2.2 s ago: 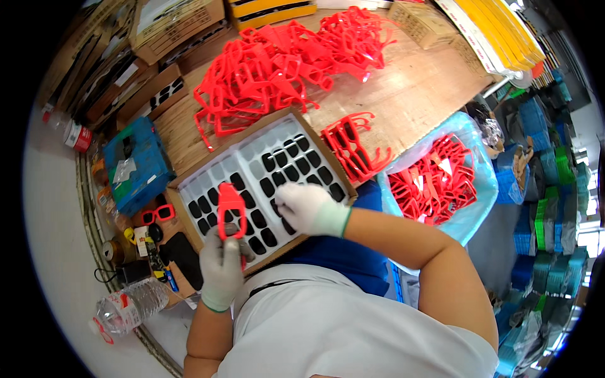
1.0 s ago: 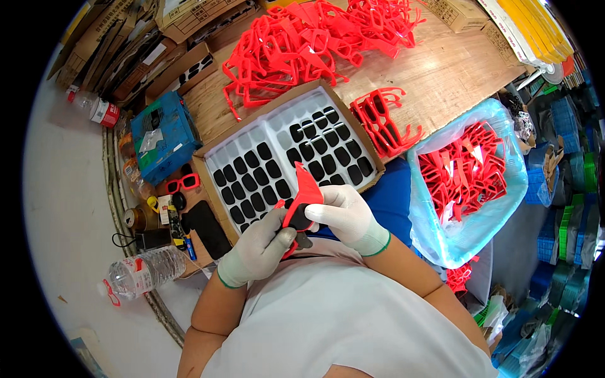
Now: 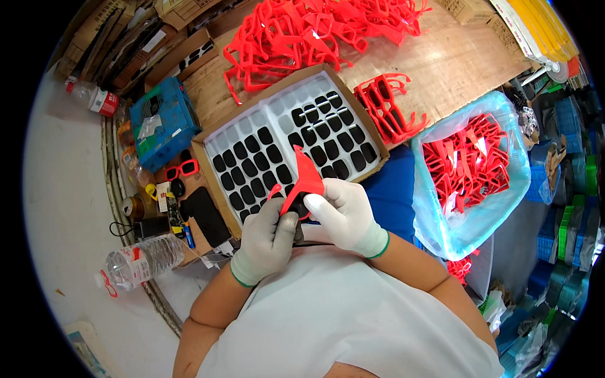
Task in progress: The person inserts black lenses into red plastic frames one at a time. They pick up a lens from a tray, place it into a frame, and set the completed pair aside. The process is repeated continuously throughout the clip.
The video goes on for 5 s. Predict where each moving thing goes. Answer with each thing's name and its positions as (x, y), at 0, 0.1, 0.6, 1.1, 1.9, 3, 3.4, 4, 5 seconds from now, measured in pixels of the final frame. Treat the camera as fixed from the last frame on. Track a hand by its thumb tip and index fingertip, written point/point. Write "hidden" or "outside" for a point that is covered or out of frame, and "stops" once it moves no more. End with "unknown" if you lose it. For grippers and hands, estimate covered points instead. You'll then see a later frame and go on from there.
red sunglasses frame: (301, 196) (301, 194) (300, 194) (281, 193) (296, 194) (303, 194) stops
black lens: (300, 204) (300, 203) (301, 201) (280, 201) (297, 204) (302, 204) (302, 203) (305, 207) (308, 205)
left hand: (291, 215)/(293, 209) (292, 214)/(293, 210) (289, 215)/(298, 210) (268, 208)/(277, 201) (286, 219)/(289, 211) (290, 214)/(297, 211) (291, 217)/(300, 216) (292, 220)/(303, 218) (294, 217)/(299, 221)
right hand: (310, 199)/(302, 201) (310, 197)/(299, 200) (311, 199)/(298, 200) (299, 203)/(292, 206) (307, 202)/(296, 202) (312, 199)/(303, 203) (317, 193)/(300, 198) (323, 199)/(301, 202) (318, 200)/(304, 203)

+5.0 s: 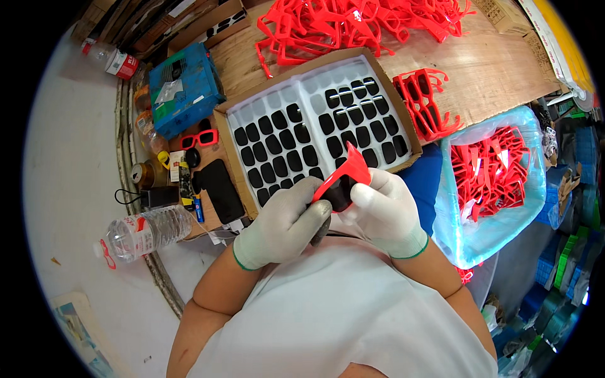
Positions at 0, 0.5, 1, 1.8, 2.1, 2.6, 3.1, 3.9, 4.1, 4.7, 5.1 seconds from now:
red sunglasses frame: (336, 184) (333, 183) (339, 181) (330, 171) (331, 177) (339, 177) (353, 183) (393, 131) (407, 123) (332, 181) (278, 203)
black lens: (339, 193) (335, 194) (339, 191) (331, 178) (333, 187) (339, 188) (356, 193) (413, 159) (425, 152) (353, 195) (310, 219)
black lens: (294, 113) (294, 113) (294, 113) (294, 113) (294, 113) (294, 113) (294, 113) (287, 115) (253, 78) (322, 204) (271, 216)
left hand: (322, 204)/(325, 209) (324, 209)/(317, 201) (329, 205)/(324, 201) (323, 190)/(324, 177) (323, 199)/(323, 182) (330, 199)/(332, 179) (347, 206)/(349, 188) (295, 115)/(283, 111) (252, 71)/(247, 77) (313, 200)/(312, 189) (257, 222)/(263, 204)
right hand: (354, 189)/(337, 190) (345, 192)/(341, 197) (352, 191)/(337, 187) (340, 191)/(329, 179) (337, 194)/(332, 190) (344, 197)/(340, 191) (368, 192)/(378, 153) (422, 161)/(403, 163) (432, 160)/(411, 150) (341, 214)/(334, 197) (354, 148)/(352, 142)

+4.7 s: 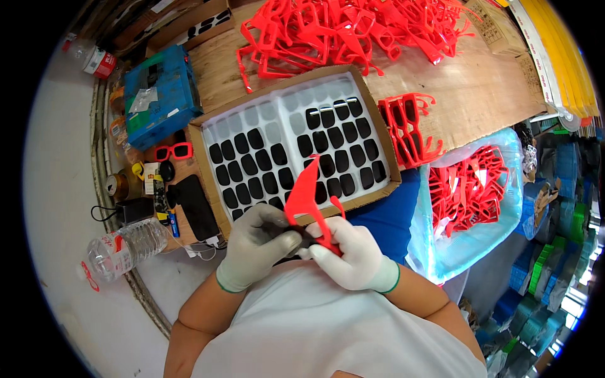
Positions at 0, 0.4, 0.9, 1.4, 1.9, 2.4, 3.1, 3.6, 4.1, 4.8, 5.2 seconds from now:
red sunglasses frame: (310, 215) (256, 235) (241, 242) (245, 241) (248, 240) (246, 238) (240, 239) (241, 238) (246, 232) (210, 188) (215, 225)
black lens: (330, 233) (287, 252) (271, 252) (275, 253) (279, 254) (276, 251) (269, 253) (270, 253) (277, 250) (240, 203) (249, 239)
black lens: (299, 237) (247, 246) (236, 255) (241, 254) (244, 254) (244, 252) (237, 254) (238, 252) (238, 247) (195, 197) (210, 244)
left hand: (291, 235)/(289, 222) (235, 253)/(241, 236) (230, 264)/(229, 245) (230, 260)/(228, 245) (240, 265)/(243, 244) (237, 262)/(239, 239) (232, 260)/(238, 240) (229, 255)/(231, 240) (225, 244)/(226, 222) (174, 199)/(180, 176) (196, 246)/(199, 225)
right hand: (318, 249)/(311, 232) (334, 179)/(332, 171) (333, 151)/(342, 156) (349, 140)/(351, 143) (324, 133)/(331, 137) (349, 128)/(354, 134) (327, 129)/(333, 134) (353, 131)/(356, 139) (466, 192)/(459, 192) (418, 332)/(415, 334) (416, 225)/(390, 216)

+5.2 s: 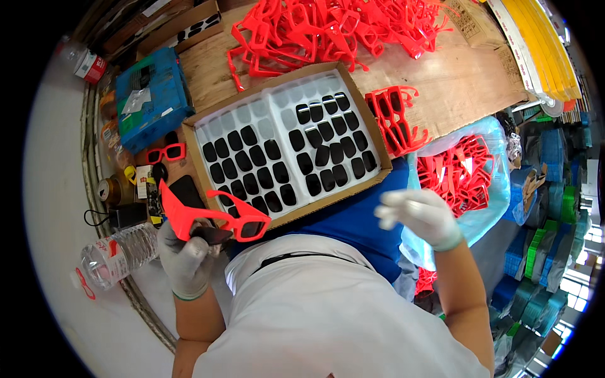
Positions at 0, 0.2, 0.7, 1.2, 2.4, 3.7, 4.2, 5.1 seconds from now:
red sunglasses frame: (216, 216) (243, 237) (263, 216) (271, 212) (266, 211) (272, 208) stops
black lens: (251, 229) (280, 249) hidden hidden hidden hidden hidden hidden
black lens: (213, 235) (248, 254) (269, 232) (278, 227) (273, 225) (278, 219) stops
left hand: (197, 239)/(199, 219) (234, 267)/(239, 245) (261, 239)/(268, 228) (272, 223)/(279, 220) (262, 228)/(271, 219) (268, 225)/(275, 214) (268, 223)/(275, 215) (268, 224)/(273, 219)
right hand: (411, 206)/(386, 201) (347, 197)/(310, 191) (289, 241)/(276, 237) (297, 234)/(289, 234) (289, 230)/(287, 237) (293, 225)/(285, 230) (294, 229)/(286, 232) (292, 231)/(278, 227)

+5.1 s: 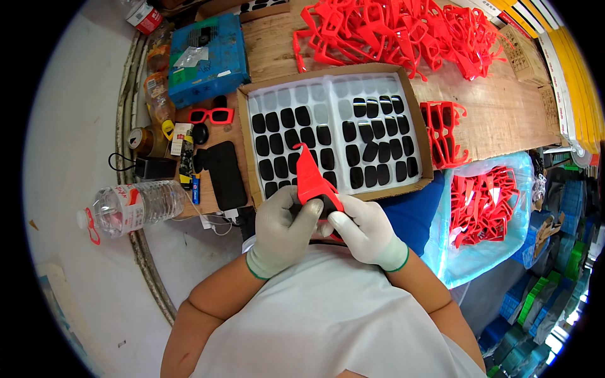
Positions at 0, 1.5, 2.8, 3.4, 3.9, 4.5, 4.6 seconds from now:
red sunglasses frame: (319, 190) (322, 192) (450, 130) (457, 131) stops
red sunglasses frame: (305, 36) (305, 36) (274, 33) (316, 144) (341, 163) (354, 186) (353, 188)
black lens: (323, 204) (323, 202) (447, 118) stops
black lens: (359, 107) (359, 107) (359, 107) (356, 110) (346, 173) (352, 196) (351, 198)
left hand: (315, 203)/(319, 200) (317, 205)/(316, 199) (266, 31)/(264, 37) (298, 175)/(301, 166) (330, 190)/(333, 180) (341, 212)/(344, 204) (339, 212)/(341, 205)
right hand: (336, 215)/(322, 209) (331, 217)/(331, 218) (464, 127)/(471, 115) (359, 116)/(361, 111) (357, 179)/(357, 164) (366, 190)/(348, 195) (364, 190)/(348, 197)

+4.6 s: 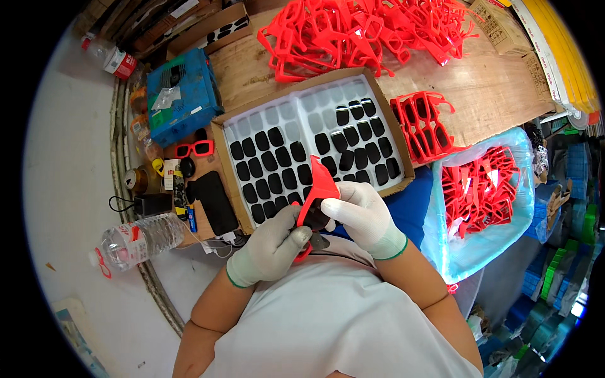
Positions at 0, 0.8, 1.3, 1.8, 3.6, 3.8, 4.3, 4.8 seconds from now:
red sunglasses frame: (312, 206) (295, 205) (292, 207) (288, 208) (352, 161) (327, 173) (295, 195) (287, 197)
black lens: (317, 215) (307, 213) (308, 212) (310, 219) (345, 208) hidden hidden hidden
black lens: (276, 137) (276, 137) (276, 137) (276, 137) (299, 197) (312, 196) (314, 219) (311, 218)
left hand: (307, 229)/(314, 220) (298, 223)/(304, 220) (298, 226)/(301, 218) (297, 227)/(304, 225) (294, 177)/(289, 169) (309, 194)/(302, 180) (304, 217)/(315, 201) (302, 217)/(308, 206)
right hand: (326, 205)/(315, 213) (316, 208)/(310, 213) (317, 206)/(310, 211) (326, 217)/(304, 213) (343, 212)/(330, 165) (326, 216)/(317, 185) (324, 231)/(311, 226) (323, 225)/(316, 230)

